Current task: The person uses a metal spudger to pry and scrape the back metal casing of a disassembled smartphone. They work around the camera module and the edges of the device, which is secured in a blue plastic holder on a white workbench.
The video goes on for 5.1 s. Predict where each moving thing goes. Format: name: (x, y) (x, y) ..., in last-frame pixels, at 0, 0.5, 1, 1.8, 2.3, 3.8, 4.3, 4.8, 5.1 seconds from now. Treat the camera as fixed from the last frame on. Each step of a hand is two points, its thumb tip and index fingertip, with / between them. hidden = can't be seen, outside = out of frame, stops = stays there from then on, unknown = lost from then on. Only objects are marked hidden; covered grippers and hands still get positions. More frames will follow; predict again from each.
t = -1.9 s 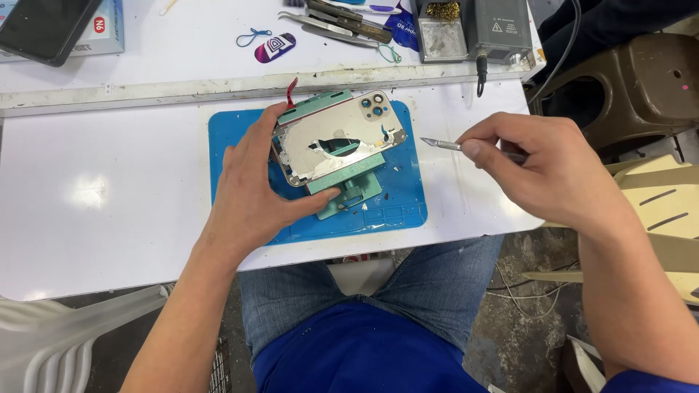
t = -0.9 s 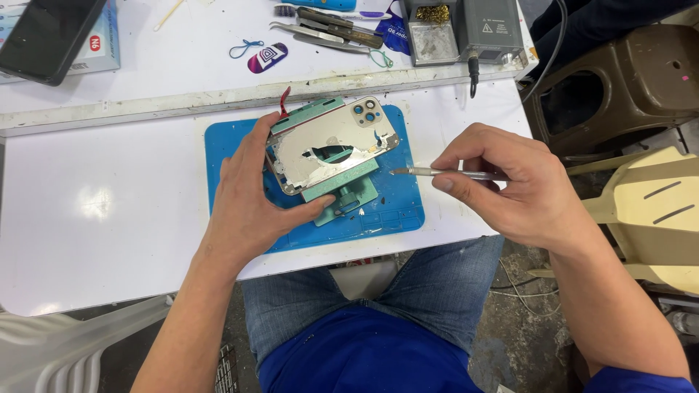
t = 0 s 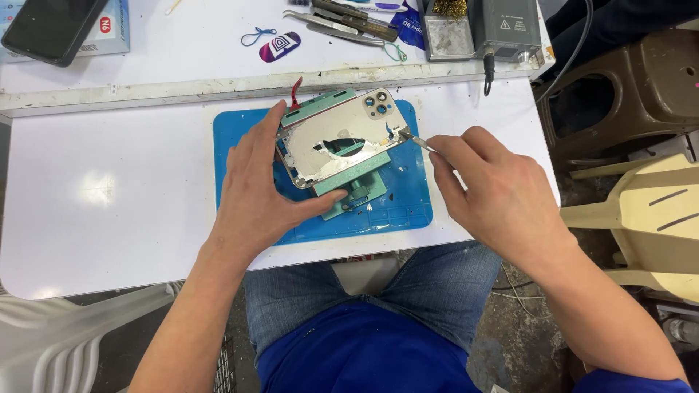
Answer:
metal spudger blade: (430, 150) (428, 145) (413, 129) (400, 123) (403, 122) (429, 113) (436, 146) stops
left hand: (340, 196)/(285, 105) (343, 198)/(290, 111) (366, 198)/(291, 129) (372, 198)/(289, 137) (374, 200)/(291, 137) (368, 199)/(296, 135) (350, 203)/(284, 121) (350, 204)/(289, 126) (350, 203)/(289, 125)
right hand: (440, 158)/(431, 145) (438, 157)/(430, 143) (428, 155)/(423, 130) (421, 153)/(411, 129) (420, 146)/(414, 132) (439, 124)/(438, 119) (439, 150)/(431, 140) stops

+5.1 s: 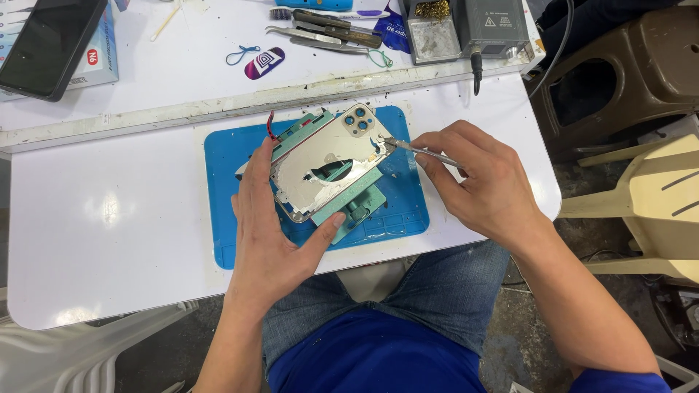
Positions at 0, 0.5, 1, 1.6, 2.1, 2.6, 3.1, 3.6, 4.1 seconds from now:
metal spudger blade: (424, 153) (419, 150) (421, 150) (414, 149) (411, 147) (411, 145) (411, 144) (404, 139) (404, 133)
right hand: (420, 157)/(414, 147) (422, 153)/(414, 145) (425, 155)/(414, 146) (422, 152)/(413, 145) (423, 151)/(415, 142) (426, 148)/(417, 140) (424, 147)/(417, 141) (416, 146)/(409, 135) (415, 139)/(405, 128)

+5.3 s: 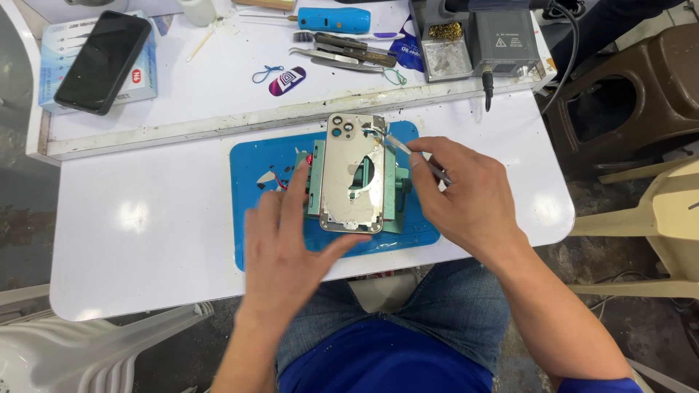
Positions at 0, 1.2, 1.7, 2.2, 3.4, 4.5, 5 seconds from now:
metal spudger blade: (413, 154) (397, 141) (363, 138) (360, 136) (362, 124) (365, 131) (359, 124)
left hand: (372, 239)/(305, 167) (348, 253)/(318, 101) (338, 240)/(301, 156) (337, 236)/(300, 162) (334, 236)/(304, 160) stops
right hand: (415, 158)/(409, 148) (403, 148)/(400, 135) (372, 147)/(370, 136) (369, 144)/(376, 145) (398, 135)/(389, 131) (384, 142)/(387, 144) (396, 145)/(389, 142)

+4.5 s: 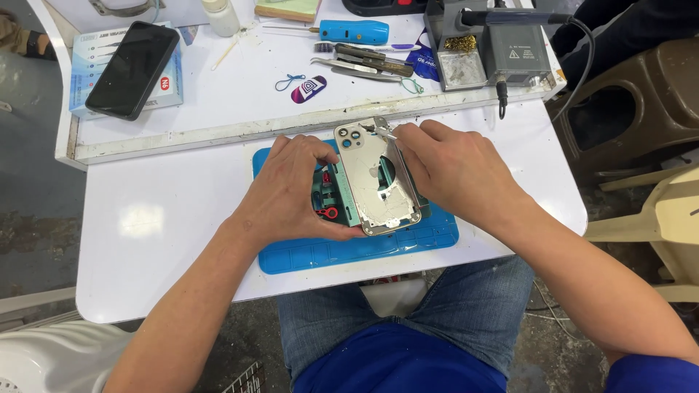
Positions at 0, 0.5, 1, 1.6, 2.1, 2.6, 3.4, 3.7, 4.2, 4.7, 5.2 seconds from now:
metal spudger blade: (390, 135) (383, 129) (392, 129) (393, 129) (391, 130) (399, 125) (403, 130) (393, 136) (389, 136) (385, 133) (386, 118)
right hand: (408, 146)/(411, 148) (418, 149)/(413, 146) (412, 136)/(405, 143) (411, 133)/(401, 132) (409, 131)/(397, 131) (415, 129)/(405, 125) (416, 137)/(405, 131) (409, 140)/(398, 141) (410, 146)/(403, 154) (412, 146)/(399, 151) (416, 123)/(406, 131)

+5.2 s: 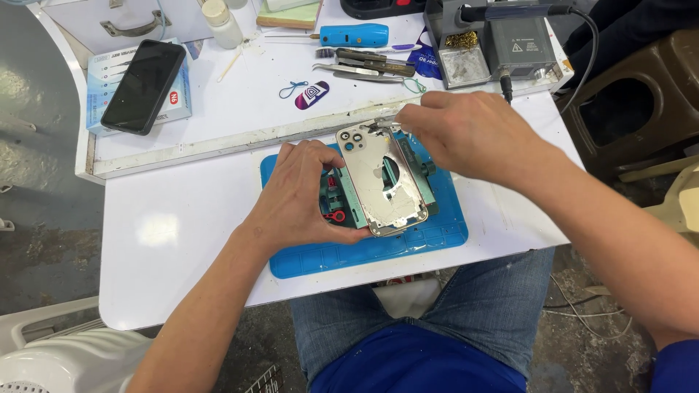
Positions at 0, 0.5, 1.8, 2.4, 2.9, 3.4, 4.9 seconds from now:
metal spudger blade: (390, 119) (389, 116) (395, 128) (396, 130) (395, 126) (397, 126) (396, 136)
right hand: (420, 123)/(411, 131) (412, 110)/(402, 109) (412, 130)/(403, 135) (412, 130)/(402, 129) (408, 126)/(396, 121) (408, 126)/(398, 129) (414, 142)/(403, 139)

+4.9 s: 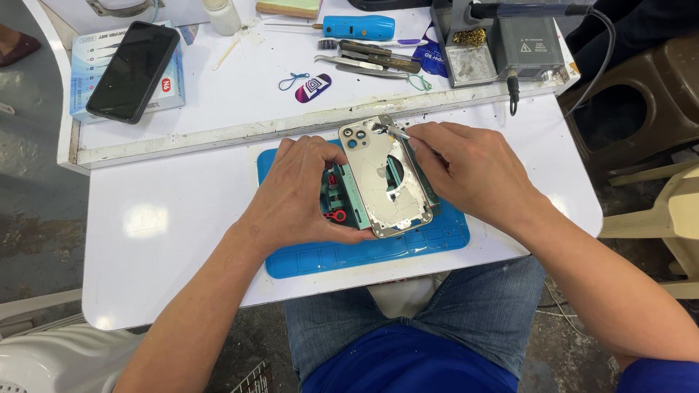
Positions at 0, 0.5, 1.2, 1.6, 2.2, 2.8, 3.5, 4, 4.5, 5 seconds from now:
metal spudger blade: (402, 135) (403, 133) (403, 129) (396, 129) (397, 123) stops
right hand: (420, 143)/(408, 139) (422, 140)/(408, 136) (422, 135)/(407, 131) (423, 138)/(407, 134) (421, 125)/(410, 125) (428, 125)/(409, 125) (422, 125)/(414, 131) (432, 120)/(412, 121) (440, 114)/(414, 117) (424, 124)/(410, 124)

